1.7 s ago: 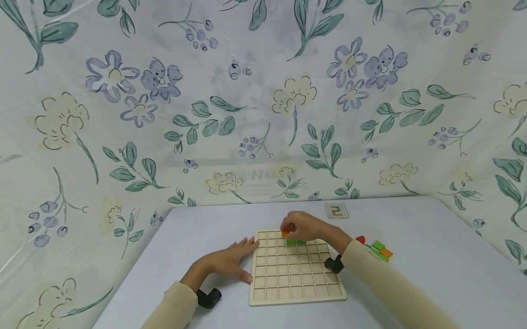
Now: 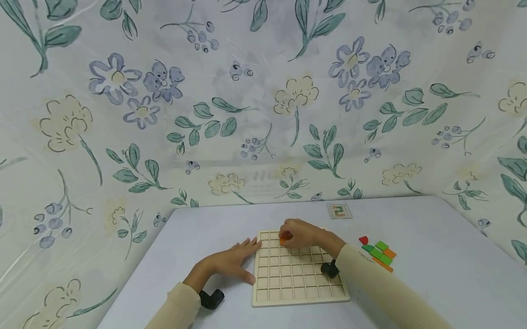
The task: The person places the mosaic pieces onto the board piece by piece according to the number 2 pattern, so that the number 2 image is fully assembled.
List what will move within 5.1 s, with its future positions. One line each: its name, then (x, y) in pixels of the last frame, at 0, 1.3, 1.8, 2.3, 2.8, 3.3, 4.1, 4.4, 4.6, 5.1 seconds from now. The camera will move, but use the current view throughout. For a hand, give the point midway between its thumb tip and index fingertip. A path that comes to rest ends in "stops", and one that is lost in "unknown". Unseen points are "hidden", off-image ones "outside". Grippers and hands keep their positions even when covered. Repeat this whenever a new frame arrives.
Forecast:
right hand: (268, 241) (267, 243) (265, 241) (278, 235) (300, 232) (320, 238) (351, 238) (358, 238) (362, 240) (364, 242)

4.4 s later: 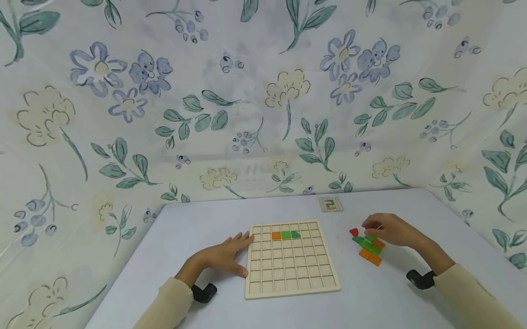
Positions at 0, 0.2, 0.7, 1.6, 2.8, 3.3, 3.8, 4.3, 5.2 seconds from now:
light green square mosaic tile: (371, 239) (371, 239) (371, 239) (370, 237) (368, 233) (364, 232) (355, 232) (339, 231) (321, 231)
right hand: (348, 231) (353, 233) (355, 235) (352, 238) (349, 235) (346, 231) (337, 230) (322, 230) (305, 231)

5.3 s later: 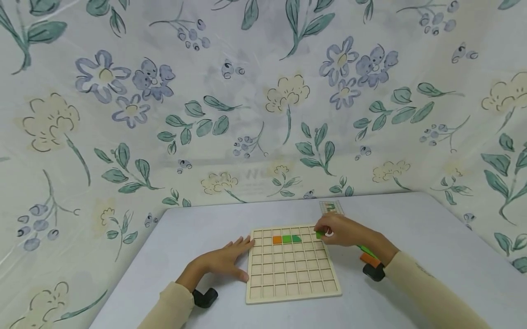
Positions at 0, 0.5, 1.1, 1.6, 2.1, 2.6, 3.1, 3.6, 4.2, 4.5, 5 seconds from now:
light green square mosaic tile: (319, 235) (310, 237) (301, 239) (297, 243) stops
right hand: (304, 236) (294, 238) (285, 240) (282, 244) (281, 246) (282, 247) (283, 248) (284, 247) (306, 239) (323, 236) (342, 240)

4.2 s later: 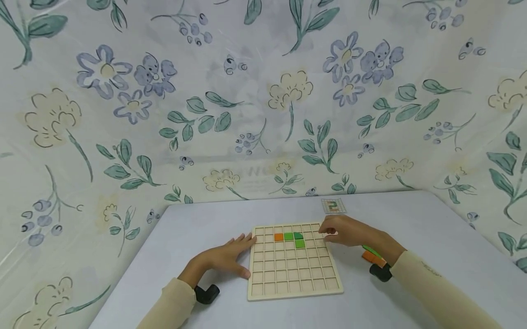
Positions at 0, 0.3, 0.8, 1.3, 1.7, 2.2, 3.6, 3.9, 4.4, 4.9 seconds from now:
dark green quarter-circle mosaic tile: hidden (361, 242) (361, 242) (361, 242) (359, 240) (357, 240) (346, 239) (342, 240) (336, 242) (327, 244)
right hand: (308, 237) (325, 234) (344, 239) (344, 241) (342, 242) (340, 242) (330, 240) (327, 241) (320, 241) (312, 243)

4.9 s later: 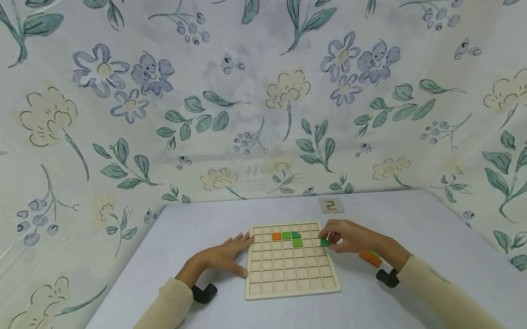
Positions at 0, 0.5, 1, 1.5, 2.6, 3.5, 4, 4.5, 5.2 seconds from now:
dark green quarter-circle mosaic tile: (324, 243) (316, 243) (312, 247) (307, 247) (299, 248) stops
right hand: (310, 242) (302, 245) (297, 248) (291, 249) (282, 252) (283, 253) (283, 251) (284, 251) (310, 235)

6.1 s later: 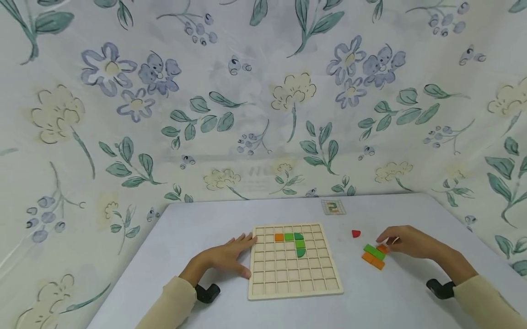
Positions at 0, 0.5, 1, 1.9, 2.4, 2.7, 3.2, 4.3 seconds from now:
right hand: (366, 246) (366, 251) (366, 252) (367, 252) (367, 252) (367, 252) (361, 247) (351, 251)

